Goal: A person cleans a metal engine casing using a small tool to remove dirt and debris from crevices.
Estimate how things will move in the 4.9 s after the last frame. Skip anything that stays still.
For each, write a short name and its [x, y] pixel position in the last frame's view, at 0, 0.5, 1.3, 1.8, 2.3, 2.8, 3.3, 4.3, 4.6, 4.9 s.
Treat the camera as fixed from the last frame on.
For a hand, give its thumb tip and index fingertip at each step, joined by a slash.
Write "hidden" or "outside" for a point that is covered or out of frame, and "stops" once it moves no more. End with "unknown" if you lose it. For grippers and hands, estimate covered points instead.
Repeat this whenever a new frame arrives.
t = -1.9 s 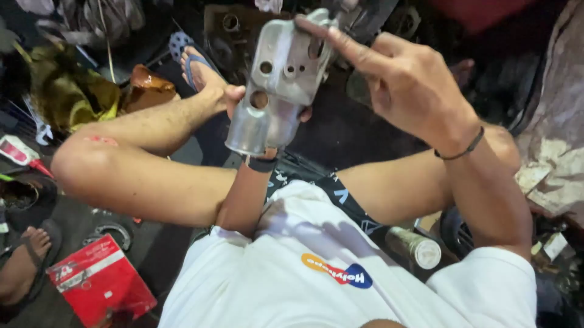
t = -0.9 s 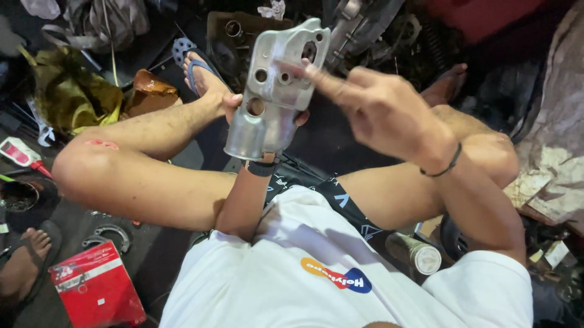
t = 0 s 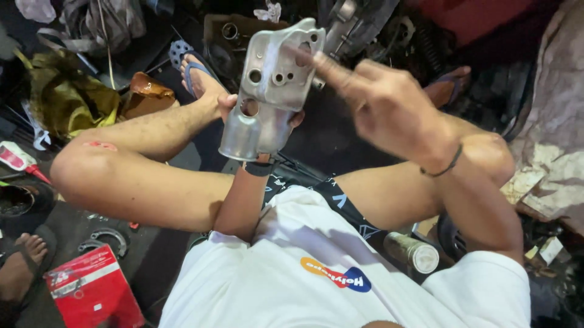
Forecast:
silver metal engine casing: [269, 93] [268, 92] [266, 91] [266, 92] [271, 89] [270, 90] [267, 89] [240, 90] [251, 91] [250, 98]
small red-handled brush: [310, 59] [319, 34] [313, 34] [301, 59] [313, 52] [310, 48] [286, 88] [257, 84] [269, 89] [284, 79]
left hand: [230, 101]/[276, 77] [233, 109]/[293, 88] [230, 103]/[263, 74] [225, 98]/[270, 75] [232, 98]/[277, 75] [232, 101]/[293, 87] [227, 102]/[291, 89] [204, 105]/[256, 80] [208, 101]/[253, 73] [210, 111]/[270, 88]
right hand: [357, 98]/[311, 57] [363, 71]/[325, 34] [359, 75]/[321, 38] [349, 90]/[308, 60] [358, 83]/[319, 53] [354, 79]/[318, 46] [336, 111]/[292, 89] [313, 104]/[262, 86] [326, 105]/[272, 90] [336, 99]/[288, 82]

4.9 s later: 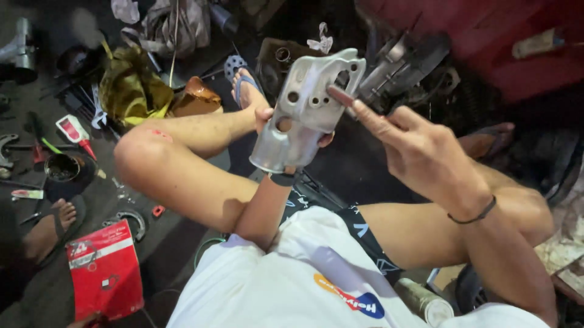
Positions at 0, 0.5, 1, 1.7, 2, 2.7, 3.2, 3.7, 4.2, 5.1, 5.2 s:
silver metal engine casing: [305, 111] [309, 109] [319, 114] [324, 117] [321, 115] [323, 120] [321, 115] [323, 110] [325, 112] [327, 119] [332, 121]
small red-handled brush: [349, 101] [368, 84] [365, 94] [374, 81] [364, 87] [348, 106] [370, 81] [353, 98] [339, 112] [352, 110] [376, 92]
left hand: [267, 114]/[325, 107] [272, 109]/[330, 105] [282, 112]/[328, 96] [290, 118]/[334, 99] [290, 115]/[337, 98] [284, 116]/[327, 101] [282, 114]/[330, 94] [284, 109]/[328, 91] [287, 110]/[333, 93] [290, 118]/[340, 108] [292, 120]/[342, 106]
right hand: [390, 130]/[354, 105] [399, 117]/[371, 82] [400, 125]/[370, 92] [414, 120]/[383, 83] [404, 123]/[373, 87] [390, 141]/[355, 104] [406, 127]/[375, 84] [394, 140]/[357, 100] [380, 136]/[336, 109] [394, 140]/[356, 106] [407, 128]/[376, 96]

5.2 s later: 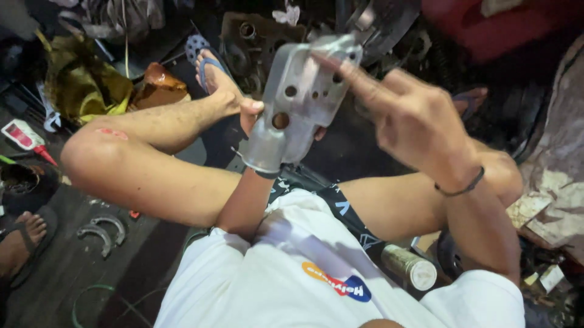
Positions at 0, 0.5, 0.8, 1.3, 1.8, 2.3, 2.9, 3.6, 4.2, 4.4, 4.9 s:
silver metal engine casing: [298, 103] [297, 103] [300, 105] [297, 105] [296, 104] [299, 104] [302, 102] [306, 103] [310, 100] [314, 107] [318, 108]
small red-handled brush: [338, 66] [316, 85] [328, 77] [299, 102] [320, 64] [304, 103] [310, 94] [326, 91] [344, 85] [326, 113] [321, 112]
left hand: [255, 108]/[307, 84] [254, 108]/[307, 86] [258, 108]/[308, 84] [256, 105]/[307, 88] [255, 106]/[302, 79] [259, 104]/[310, 94] [265, 109]/[276, 102] [273, 113]/[301, 87] [287, 118]/[305, 103] [293, 126]/[305, 114] [298, 128]/[316, 108]
right hand: [377, 102]/[338, 70] [368, 115]/[323, 81] [370, 102]/[327, 73] [351, 129]/[303, 102] [369, 102]/[328, 64] [354, 129]/[313, 96] [360, 118]/[318, 96] [384, 122]/[339, 96] [400, 112]/[352, 86] [380, 134]/[335, 116] [380, 136]/[329, 116]

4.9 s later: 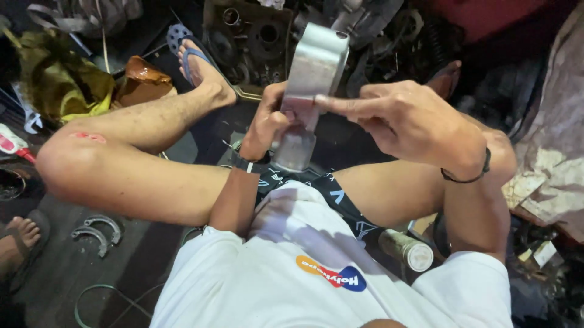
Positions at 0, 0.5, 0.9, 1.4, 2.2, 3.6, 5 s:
silver metal engine casing: [309, 95] [307, 88] [306, 85] [305, 88] [306, 92] [303, 96] [316, 124]
small red-handled brush: [310, 101] [315, 85] [319, 73] [299, 98] [320, 66] [321, 64] [356, 114]
left hand: [289, 117]/[308, 95] [287, 111]/[308, 81] [288, 106]/[309, 81] [286, 110]/[307, 90] [287, 113]/[309, 93] [282, 114]/[297, 105] [296, 146]/[317, 130]
right hand: [375, 123]/[319, 105] [371, 111]/[326, 91] [376, 96]/[326, 78] [354, 116]/[308, 102] [373, 101]/[326, 68] [384, 98]/[329, 69] [408, 154]/[360, 122]

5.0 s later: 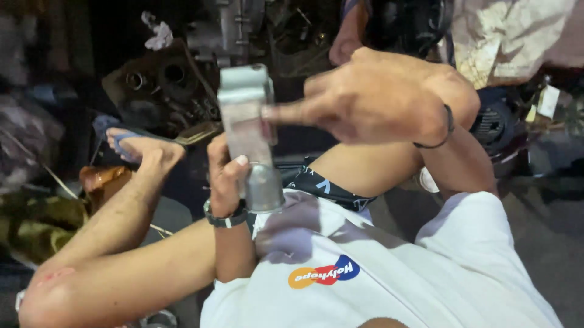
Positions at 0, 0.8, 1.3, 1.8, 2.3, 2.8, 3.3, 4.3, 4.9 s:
silver metal engine casing: [250, 135] [358, 128] [348, 133] [353, 122] [339, 119] [325, 121] [320, 124] [315, 121] [305, 97]
small red-handled brush: [260, 114] [367, 137] [367, 134] [374, 103] [368, 102] [346, 113] [345, 111] [326, 140] [330, 96]
left hand: [241, 165]/[256, 139] [341, 146]/[354, 137] [331, 156]/[349, 142] [333, 153]/[350, 137] [322, 150]/[336, 136] [310, 148]/[320, 132] [307, 149]/[316, 134] [298, 147]/[310, 133] [293, 151]/[294, 137]
right hand: [330, 120]/[268, 118] [429, 174]/[383, 139] [416, 175]/[380, 141] [399, 146]/[372, 122] [411, 151]/[369, 122] [403, 145]/[357, 114] [395, 137]/[353, 101] [354, 169]/[342, 117] [355, 125]/[339, 81]

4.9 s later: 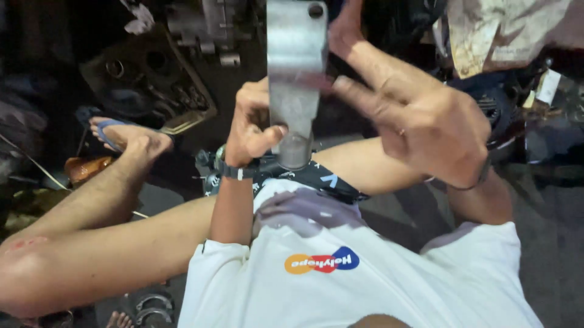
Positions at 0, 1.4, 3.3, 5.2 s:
silver metal engine casing: [296, 84] [236, 72] outside [272, 52]
small red-handled brush: [321, 83] [281, 72] outside hidden
left hand: [282, 141]/[284, 127] [235, 122]/[231, 113] outside [285, 74]/[256, 4]
right hand: [346, 116]/[331, 67] [295, 57]/[280, 61] outside outside

